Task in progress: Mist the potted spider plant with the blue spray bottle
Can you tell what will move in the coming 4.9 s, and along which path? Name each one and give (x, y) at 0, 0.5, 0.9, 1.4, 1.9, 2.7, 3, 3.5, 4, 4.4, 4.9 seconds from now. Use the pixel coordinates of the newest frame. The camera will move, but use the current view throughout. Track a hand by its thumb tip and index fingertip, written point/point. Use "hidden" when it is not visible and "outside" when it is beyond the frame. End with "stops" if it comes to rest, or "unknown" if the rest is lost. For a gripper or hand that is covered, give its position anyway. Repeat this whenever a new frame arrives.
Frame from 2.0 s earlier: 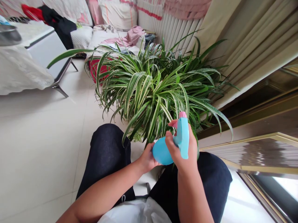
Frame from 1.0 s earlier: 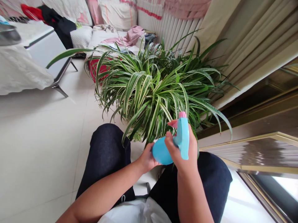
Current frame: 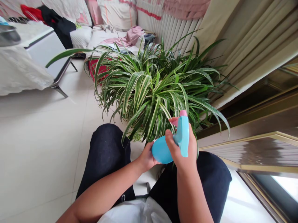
left hand: (156, 141)/(165, 142) (157, 140)/(165, 142) (157, 142)/(165, 145) (156, 140)/(166, 143) (156, 141)/(166, 143) (154, 139)/(166, 140) (153, 140)/(164, 141) (152, 138)/(162, 140) (156, 144)/(168, 149) (154, 143)/(165, 146) (159, 146)/(168, 147)
right hand: (169, 130)/(171, 119) (167, 130)/(170, 118) (168, 131)/(169, 123) (164, 130)/(171, 112) (169, 130)/(171, 121) (162, 135)/(165, 118) (167, 132)/(170, 119) (165, 132)/(171, 112) (164, 130)/(166, 120) (166, 132)/(168, 123) (167, 129)/(168, 123)

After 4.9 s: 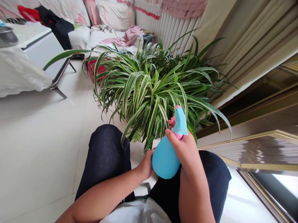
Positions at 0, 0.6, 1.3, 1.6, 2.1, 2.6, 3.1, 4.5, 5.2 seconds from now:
blue spray bottle: (169, 149) (169, 151) (168, 151) (168, 151) (169, 151) (167, 151) (168, 150) (177, 141) (177, 141)
left hand: (159, 146)/(168, 147) (159, 147)/(167, 147) (158, 146)/(166, 147) (159, 146)/(166, 148) (158, 146)/(166, 147) (159, 146)/(166, 148) (155, 143)/(163, 145) (157, 141)/(164, 142) (156, 140)/(164, 141)
right hand: (166, 129)/(167, 123) (166, 133)/(168, 126) (166, 133)/(168, 126) (165, 133)/(168, 124) (165, 134)/(168, 125) (164, 133)/(168, 123) (165, 135)/(168, 124) (179, 127)/(187, 121) (180, 126)/(188, 122)

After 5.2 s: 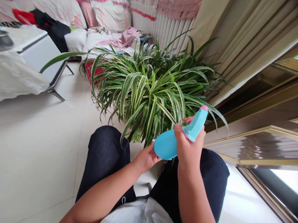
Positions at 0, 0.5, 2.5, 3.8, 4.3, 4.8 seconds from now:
blue spray bottle: (176, 140) (171, 139) (134, 164) (137, 162) (164, 136) (198, 87)
right hand: (177, 125)/(185, 120) (175, 124)/(186, 119) (127, 151)/(126, 129) (131, 150)/(131, 130) (161, 121)/(172, 95) (199, 63)/(205, 47)

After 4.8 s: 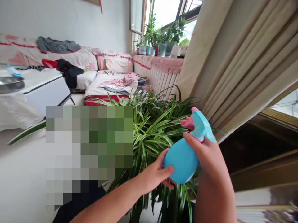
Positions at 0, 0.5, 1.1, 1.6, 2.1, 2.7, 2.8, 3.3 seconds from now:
blue spray bottle: (186, 152) (182, 153) (189, 157) (182, 155) (175, 153) (174, 155) (173, 156) (169, 152)
left hand: (175, 167)/(169, 150) (171, 162)/(166, 152) (177, 177)/(170, 156) (178, 176)/(172, 149) (180, 173)/(180, 154) (177, 176)/(179, 153) (176, 175)/(179, 154) (163, 157)/(162, 141)
right hand: (183, 131)/(186, 114) (181, 132)/(182, 126) (187, 139)/(189, 127) (178, 139)/(177, 129) (170, 142)/(168, 135) (169, 144)/(167, 135) (167, 145)/(166, 137) (163, 147)/(160, 133)

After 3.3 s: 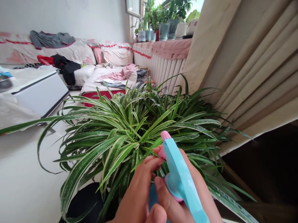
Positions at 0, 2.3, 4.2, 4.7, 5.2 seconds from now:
blue spray bottle: (170, 188) (156, 190) (172, 189) (199, 181) (192, 175)
left hand: (160, 202)/(161, 158) (160, 187)/(148, 148) outside/(156, 148) unknown
right hand: (161, 176)/(157, 149) (138, 186)/(144, 148) (163, 167)/(184, 132) (213, 147)/(222, 126) (200, 136)/(202, 121)

